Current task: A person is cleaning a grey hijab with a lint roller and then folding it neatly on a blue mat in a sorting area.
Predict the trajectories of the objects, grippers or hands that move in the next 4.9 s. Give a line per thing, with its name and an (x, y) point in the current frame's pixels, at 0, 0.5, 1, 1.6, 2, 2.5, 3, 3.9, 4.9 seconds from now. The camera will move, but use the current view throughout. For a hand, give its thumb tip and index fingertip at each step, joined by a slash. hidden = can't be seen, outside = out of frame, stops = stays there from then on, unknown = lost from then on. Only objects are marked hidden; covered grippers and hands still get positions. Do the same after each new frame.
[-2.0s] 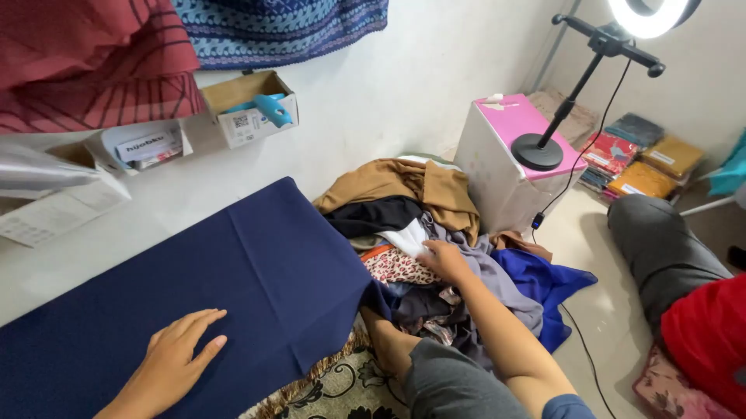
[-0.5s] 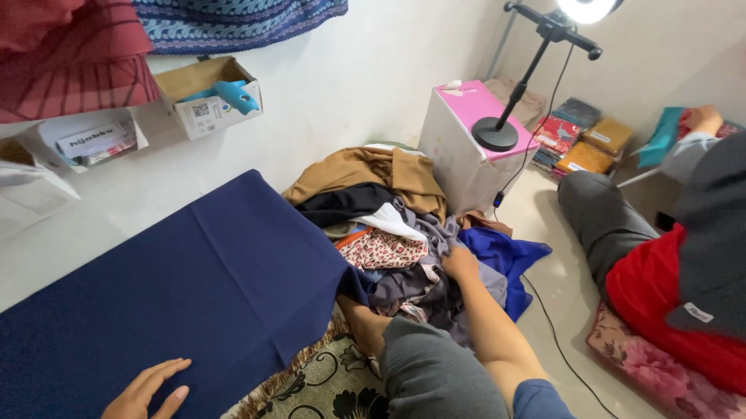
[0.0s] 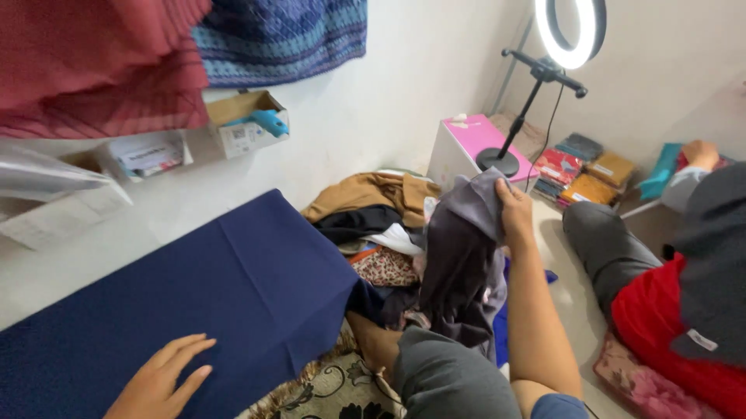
grey hijab: (480, 233) (373, 268) (221, 330) (245, 290) (230, 397) outside (152, 409) outside hidden
dark grey cloth with floral trim: (452, 274) hidden hidden hidden hidden outside outside (383, 313) (373, 209)
left hand: (205, 371)/(210, 345) (289, 343)/(253, 262) (111, 292)/(124, 282) outside outside/(27, 311) (171, 335)/(167, 314) outside outside unknown
right hand: (501, 183)/(493, 186) (337, 131)/(327, 138) (324, 374)/(295, 293) (413, 186)/(398, 168) (357, 214)/(342, 196) (280, 344)/(252, 300) (325, 272)/(315, 270) (384, 291)/(396, 298) (441, 289)/(476, 274)

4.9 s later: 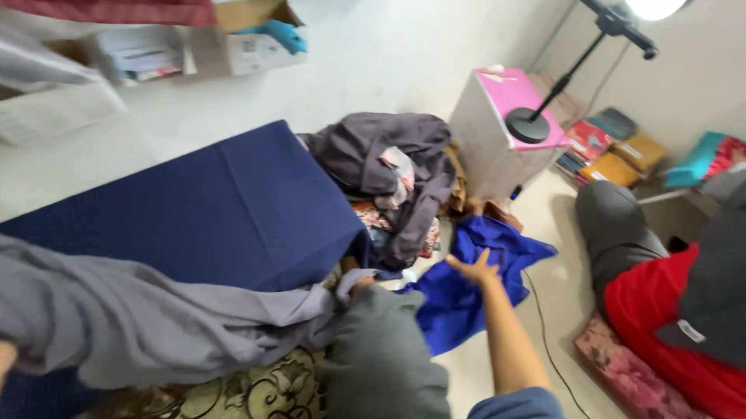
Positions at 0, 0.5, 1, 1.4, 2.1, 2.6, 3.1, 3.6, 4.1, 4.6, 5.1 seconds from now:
grey hijab: hidden hidden (155, 312) (140, 309) (129, 327) (91, 385) (92, 379) (166, 391) (172, 384) (159, 361) outside
dark grey cloth with floral trim: (385, 169) (385, 169) (365, 81) (359, 96) (322, 141) stops
royal blue cloth: (472, 279) (482, 265) (403, 136) (397, 147) (377, 204) stops
light brown cloth: (495, 213) (495, 213) (438, 216) (412, 276) stops
right hand: (445, 257)/(482, 247) (410, 236)/(430, 227) (415, 71)/(421, 48) (347, 149)/(352, 122) (375, 219)/(365, 211) (213, 305)/(176, 259) (118, 341)/(108, 332) (259, 309)/(270, 292) (141, 291)/(129, 282) (177, 214)/(169, 213) (103, 329)/(112, 346)

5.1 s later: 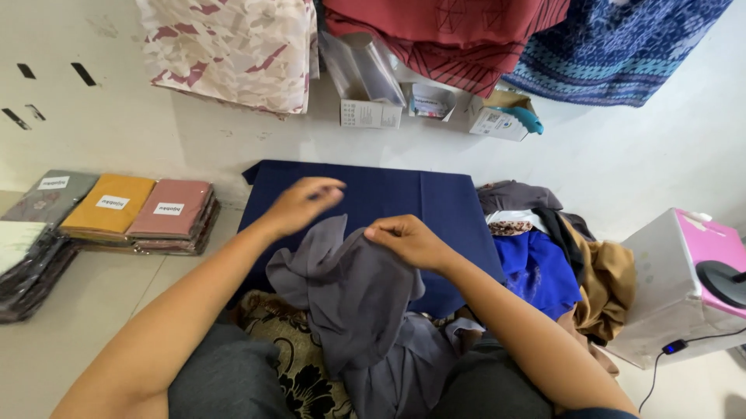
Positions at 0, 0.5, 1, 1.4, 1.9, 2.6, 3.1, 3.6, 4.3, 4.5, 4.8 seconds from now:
grey hijab: (361, 308) (353, 293) (337, 310) (326, 303) (326, 306) (324, 290) (333, 286) (346, 274) (356, 300) (362, 305) (372, 302)
left hand: (336, 196)/(343, 190) (315, 215)/(315, 212) (271, 240)/(247, 246) (255, 240)/(248, 229) (311, 232)/(309, 232) (295, 174)/(297, 170) (247, 162)/(248, 161) (230, 172)/(228, 176) (371, 279)/(381, 267) (376, 275)/(381, 265) (391, 254)/(387, 256)
right hand: (370, 230)/(367, 242) (404, 231)/(406, 227) (388, 285)/(379, 279) (350, 283)/(348, 279) (357, 265)/(351, 264) (359, 264)/(353, 261) (414, 257)/(410, 256) (440, 212)/(439, 209) (424, 281)/(415, 277) (428, 277)/(419, 274) (422, 266)/(420, 263)

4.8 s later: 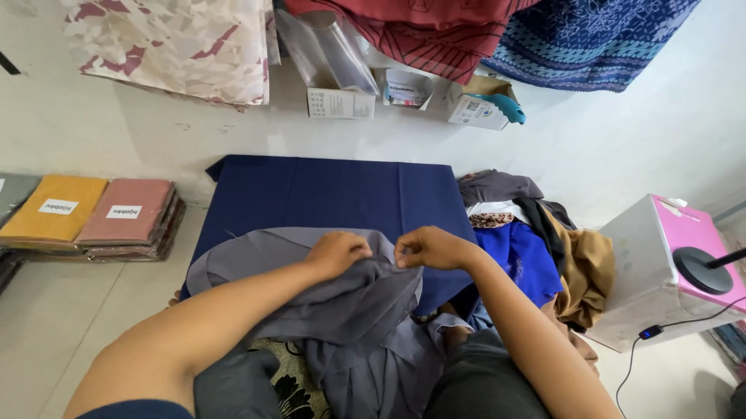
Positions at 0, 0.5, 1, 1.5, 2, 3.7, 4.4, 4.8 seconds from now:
grey hijab: (350, 308) (355, 305) (350, 302) (350, 306) (352, 269) (357, 340) (308, 313) (330, 310)
left hand: (369, 255)/(365, 256) (366, 208)/(369, 216) (359, 210)/(367, 212) (375, 230)/(371, 199) (261, 238)/(278, 220) (240, 262)/(260, 252) (115, 180)/(110, 170) (122, 185)/(127, 172)
right hand: (401, 268)/(399, 264) (374, 226)/(362, 214) (367, 211)/(366, 191) (370, 202)/(378, 200) (475, 155)/(480, 165) (438, 379)/(420, 376) (432, 295)/(406, 272) (527, 209)/(524, 213)

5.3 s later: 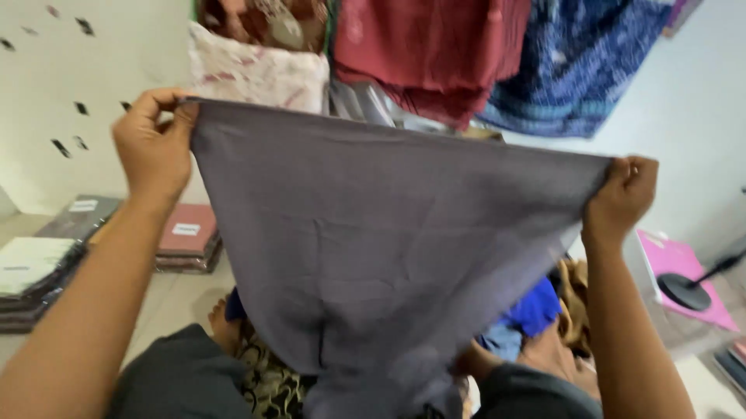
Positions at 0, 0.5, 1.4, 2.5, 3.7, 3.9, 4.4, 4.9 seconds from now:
grey hijab: (390, 239) (353, 251) (342, 281) (349, 301) (355, 296) (353, 296) (347, 296) (354, 272)
left hand: (195, 106)/(195, 98) (242, 146)/(239, 148) (253, 196)/(241, 194) (236, 318)/(225, 333) (232, 315)/(231, 319) (241, 312)/(235, 324) (228, 310)/(214, 330) (260, 285)/(255, 266)
right hand: (622, 158)/(619, 168) (492, 185)/(496, 192) (464, 218)/(468, 215) (474, 323)/(481, 330) (477, 319)/(483, 314) (476, 315)/(482, 313) (465, 274)/(464, 270) (428, 228)/(431, 218)

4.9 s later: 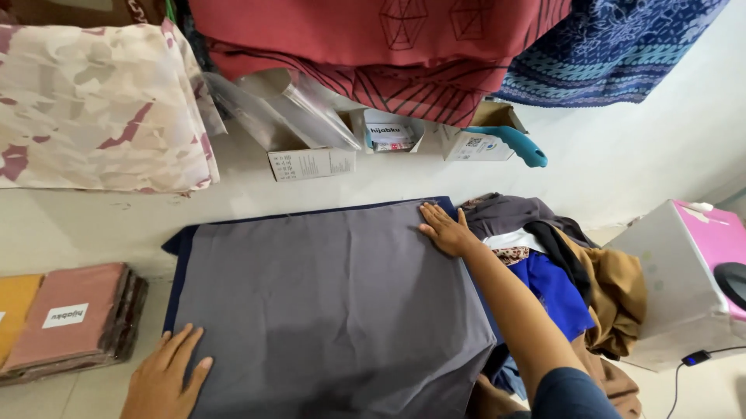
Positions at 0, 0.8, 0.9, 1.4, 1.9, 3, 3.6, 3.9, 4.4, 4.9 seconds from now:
teal lint roller: (516, 143) (490, 126) (487, 125) (357, 312) (182, 287) (226, 231) (340, 313) (288, 228) (351, 321) (336, 244)
left hand: (208, 366)/(196, 337) (216, 362)/(197, 331) (212, 366)/(194, 334) (191, 366)/(174, 337) (182, 360)/(168, 331) (213, 359)/(192, 328) stops
right hand: (420, 228)/(421, 209) (503, 137)/(497, 122) (512, 138)/(506, 121) (400, 308)/(379, 294) (220, 290)/(206, 280) (252, 247)/(247, 225) (361, 307)/(357, 295) (305, 243)/(303, 224) (372, 316)/(366, 300) (356, 249)/(353, 236)

